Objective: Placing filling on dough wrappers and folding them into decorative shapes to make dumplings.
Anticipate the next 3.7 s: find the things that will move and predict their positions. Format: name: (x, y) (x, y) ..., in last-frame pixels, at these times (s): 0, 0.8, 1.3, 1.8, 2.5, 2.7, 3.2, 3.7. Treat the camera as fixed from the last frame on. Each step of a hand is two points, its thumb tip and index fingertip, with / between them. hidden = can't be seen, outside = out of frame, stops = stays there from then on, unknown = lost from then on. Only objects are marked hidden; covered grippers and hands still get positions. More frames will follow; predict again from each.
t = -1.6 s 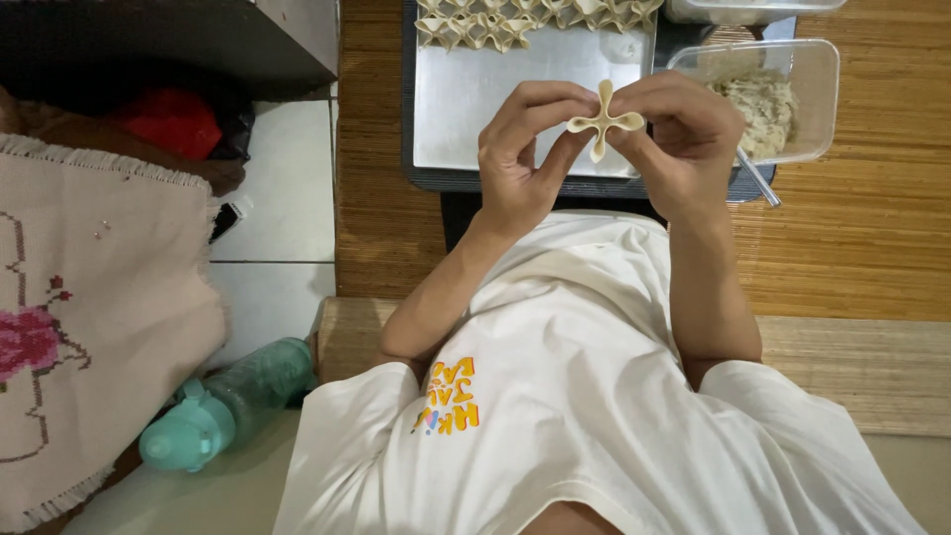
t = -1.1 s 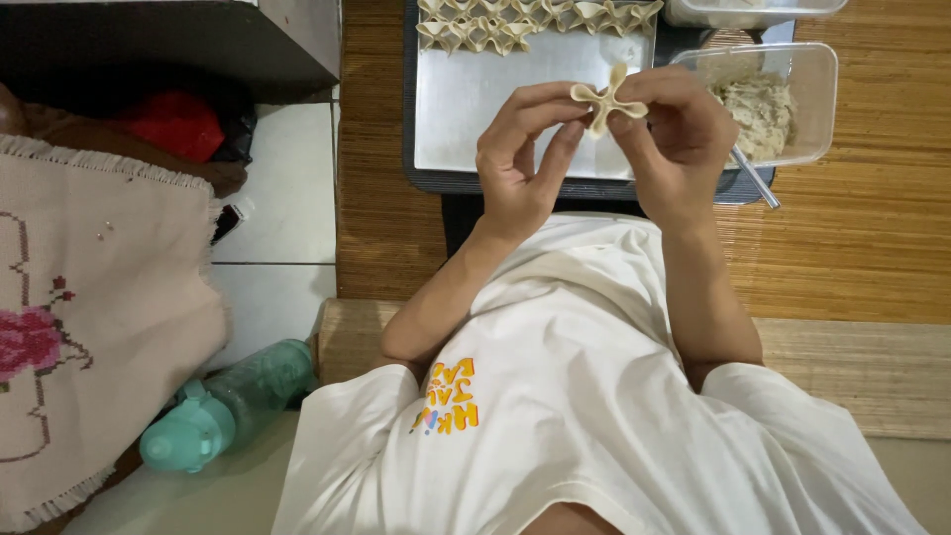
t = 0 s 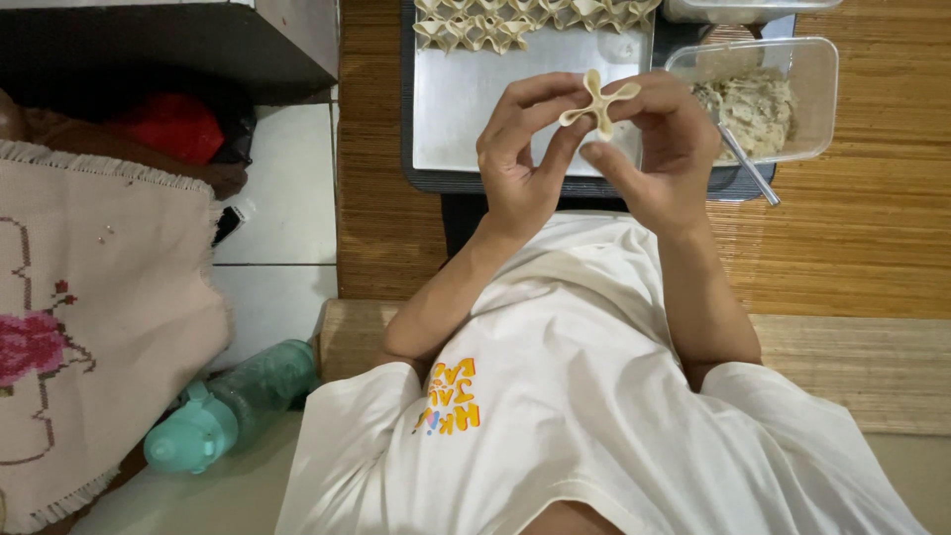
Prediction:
four-petal folded dumpling: (599, 104) (604, 116) (616, 96) (608, 113) (610, 104) (591, 119) (547, 137) (547, 59)
left hand: (587, 119)/(586, 102) (594, 123)/(592, 107) (589, 127)/(591, 99) (598, 123)/(600, 106) (576, 128)/(586, 110) (584, 131)/(583, 107) (541, 142)/(540, 131) (515, 117)/(509, 89)
right hand: (588, 142)/(618, 115) (609, 120)/(615, 105) (617, 101)/(634, 92) (620, 115)/(618, 104) (615, 108)/(627, 103) (597, 122)/(606, 109) (553, 143)/(556, 119) (553, 59)/(549, 56)

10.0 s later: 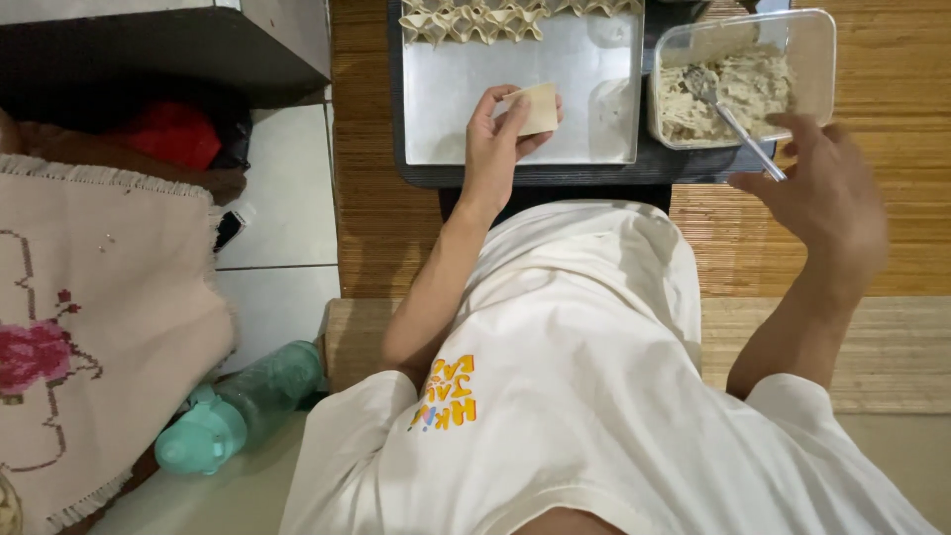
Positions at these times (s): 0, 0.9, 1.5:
square dough wrapper: (533, 108) (546, 105) (556, 108)
metal fork: (736, 125) (806, 80) (782, 86)
left hand: (527, 99)/(525, 99) (544, 125)/(544, 79) (549, 122)/(548, 72)
right hand: (735, 175)/(772, 119) (844, 48)/(823, 69) (828, 53)/(791, 72)

